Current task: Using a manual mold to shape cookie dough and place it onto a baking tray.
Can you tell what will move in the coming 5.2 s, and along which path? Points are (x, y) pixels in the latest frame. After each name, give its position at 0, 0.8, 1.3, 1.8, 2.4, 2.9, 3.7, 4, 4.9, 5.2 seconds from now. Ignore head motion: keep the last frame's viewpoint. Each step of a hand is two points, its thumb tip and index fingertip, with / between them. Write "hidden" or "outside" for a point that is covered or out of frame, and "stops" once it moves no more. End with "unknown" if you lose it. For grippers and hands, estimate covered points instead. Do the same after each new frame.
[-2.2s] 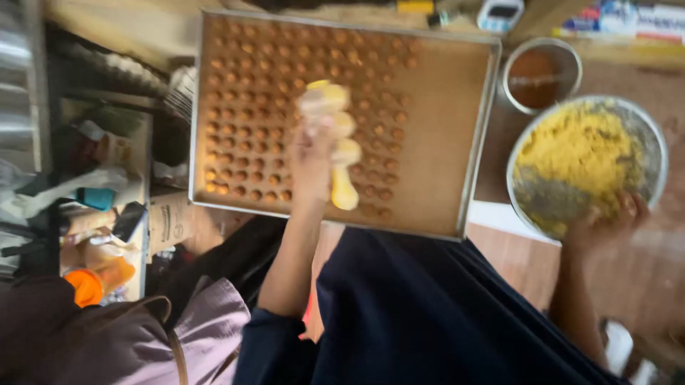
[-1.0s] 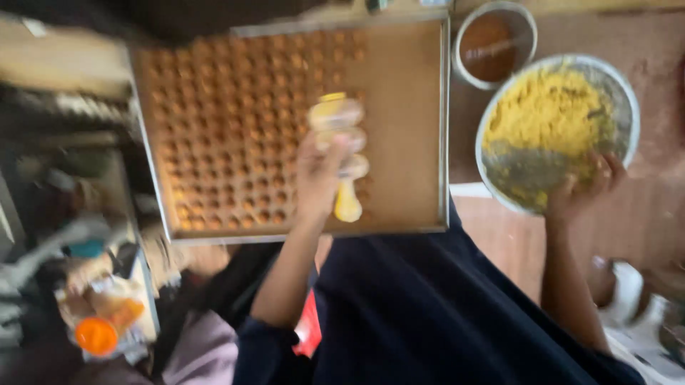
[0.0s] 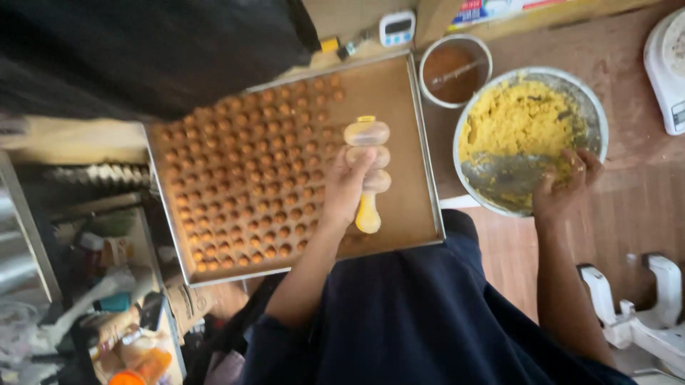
yellow three-cavity mold with clear lid: (367, 164) (339, 161) (352, 166) (346, 163) (343, 169) (324, 164) (333, 175) (337, 178) (337, 171) (345, 170)
left hand: (369, 155)/(368, 146) (335, 148)/(340, 136) (353, 157)/(347, 139) (347, 149)/(345, 131) (334, 155)/(341, 142) (276, 154)/(313, 135) (298, 153)/(329, 132) (295, 150)/(341, 138) (332, 156)/(330, 141) (337, 158)/(337, 137)
right hand: (550, 166)/(564, 152) (559, 171)/(569, 156) (546, 166)/(562, 149) (555, 172)/(563, 150) (492, 154)/(499, 141) (357, 220)/(349, 185) (359, 165)/(359, 134) (337, 143)/(335, 112) (381, 183)/(379, 179) (406, 138)/(397, 120)

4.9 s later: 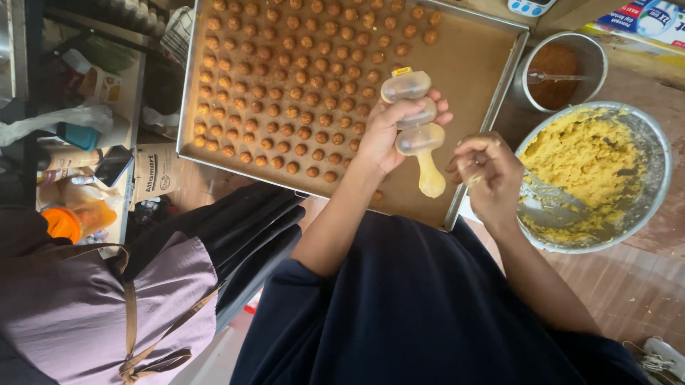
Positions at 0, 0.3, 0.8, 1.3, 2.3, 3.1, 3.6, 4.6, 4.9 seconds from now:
yellow three-cavity mold with clear lid: (415, 122) (426, 125) (433, 145) (373, 110) (399, 116) (401, 103) (438, 145) (429, 97) (437, 112)
left hand: (421, 103)/(426, 86) (428, 108)/(437, 86) (446, 132)/(436, 112) (377, 96)/(376, 81) (410, 110)/(407, 87) (433, 123)/(433, 111) (443, 129)/(445, 90) (371, 60)/(425, 51) (387, 64)/(442, 65)
right hand: (460, 157)/(459, 152) (515, 123)/(511, 99) (508, 126)/(520, 86) (552, 133)/(569, 111) (549, 146)/(559, 125) (566, 147)/(560, 125) (541, 142)/(551, 121) (490, 164)/(542, 110) (542, 97)/outside

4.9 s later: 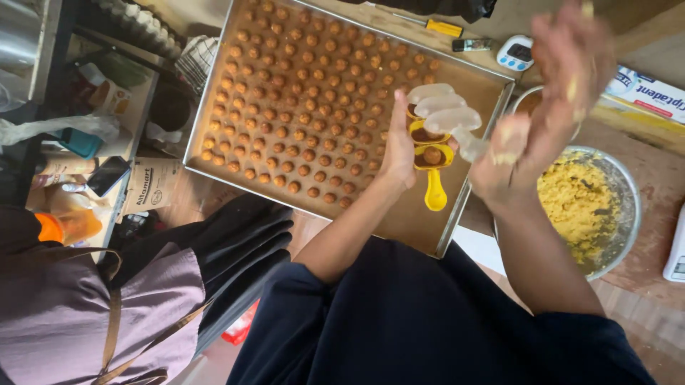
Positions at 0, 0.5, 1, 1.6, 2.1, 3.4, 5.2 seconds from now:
yellow three-cavity mold with clear lid: (433, 137) (431, 132) (414, 130) (388, 129) (391, 138) (420, 155) (421, 132)
left hand: (393, 94)/(442, 100) (406, 92)/(439, 97) (402, 105)/(427, 107) (382, 109)/(388, 111) (401, 126)/(402, 120) (422, 136)/(429, 126) (383, 99)/(420, 100)
right hand: (519, 125)/(559, 41) (464, 140)/(475, 51) (548, 162)/(557, 112) (540, 169)/(549, 138) (540, 169)/(548, 142) (526, 168)/(541, 143) (460, 166)/(491, 113)

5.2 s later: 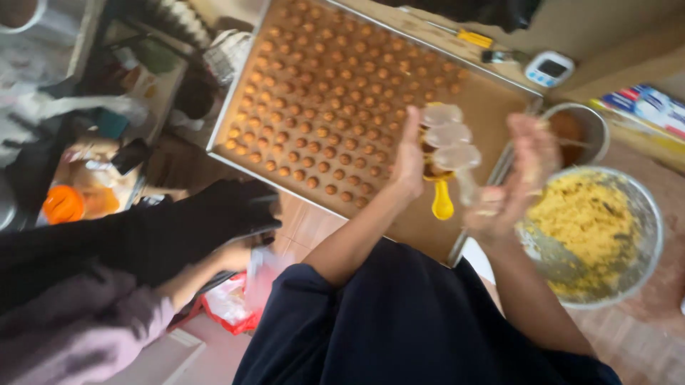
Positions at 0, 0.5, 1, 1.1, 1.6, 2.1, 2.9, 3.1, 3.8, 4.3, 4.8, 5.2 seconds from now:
yellow three-cavity mold with clear lid: (445, 148) (464, 185) (459, 168) (458, 166) (445, 160) (440, 161) (450, 169) (428, 161) (353, 191) (357, 184) (367, 178) (415, 174)
brown-coated dough ball: hidden (469, 160) (454, 141) (452, 139) hidden hidden (463, 151) (461, 142) (456, 118) (442, 116) (445, 115) (448, 114)
brown-coated dough ball: hidden (464, 179) (455, 160) (452, 158) (445, 155) (438, 153) (429, 152) (427, 152) (350, 186) (355, 179) (365, 171) (412, 164)
brown-coated dough ball: hidden (458, 199) (452, 180) (452, 178) (445, 177) (437, 176) (430, 174) (428, 174) (357, 205) (362, 199) (370, 191) (377, 185)
left hand: (406, 111)/(443, 115) (459, 140)/(477, 150) (442, 121)/(464, 137) (441, 118)/(467, 135) (424, 115)/(453, 129) (420, 121)/(439, 118) (426, 129)/(438, 129) (399, 126)/(413, 124) (315, 168)/(347, 160) (320, 161)/(357, 156) (330, 151)/(364, 148) (383, 144)/(397, 139)

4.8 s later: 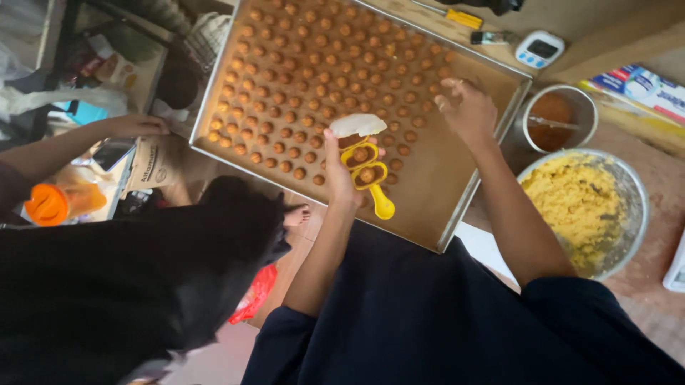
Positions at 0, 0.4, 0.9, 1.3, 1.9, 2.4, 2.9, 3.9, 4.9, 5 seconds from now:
yellow three-cavity mold with clear lid: (363, 161) (413, 157) (422, 150) (382, 139) (376, 150) (394, 146) (426, 157) (377, 154) (385, 163) (384, 163)
brown-coated dough ball: (361, 154) (404, 147) (418, 146) (466, 95) (469, 75) (466, 69) (463, 62) stops
brown-coated dough ball: (367, 175) (372, 168) (379, 160) (384, 153) (377, 165) (391, 159) (429, 172) (464, 95) (456, 82) (461, 76)
left hand: (324, 134)/(359, 130) (379, 125)/(394, 120) (389, 123)/(403, 116) (343, 119)/(366, 106) (339, 126)/(362, 117) (356, 118)/(392, 113) (396, 129)/(411, 120) (337, 131)/(370, 121) (349, 132)/(382, 128) (349, 132)/(386, 130)
right hand: (437, 102)/(444, 85) (409, 157)/(427, 140) (423, 149)/(439, 137) (461, 95)/(468, 90) (467, 80)/(476, 72) (472, 85)/(483, 75) (432, 181)/(445, 165) (457, 96)/(468, 86) (456, 87)/(466, 73) (459, 88)/(469, 73)

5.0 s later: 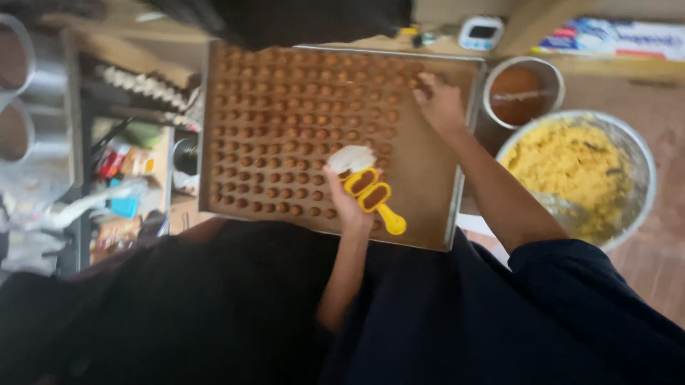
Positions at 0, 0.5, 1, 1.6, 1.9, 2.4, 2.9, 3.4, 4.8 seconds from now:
yellow three-cavity mold with clear lid: (365, 185) (428, 187) (499, 190) (467, 200) (472, 199) (472, 198) (468, 195) (465, 196) (476, 196)
left hand: (322, 168)/(356, 155) (390, 162)/(429, 160) (466, 154)/(509, 162) (432, 173)/(472, 170) (438, 169)/(480, 171) (438, 167)/(478, 169) (435, 168)/(474, 167) (431, 167)/(472, 166) (443, 163)/(483, 165)
right hand: (416, 92)/(420, 75) (563, 178)/(571, 166) (567, 183)/(583, 169) (589, 170)/(591, 164) (566, 177)/(580, 167) (586, 172)/(597, 163) (631, 161)/(616, 155) (611, 148)/(599, 140) (601, 157)/(604, 156)

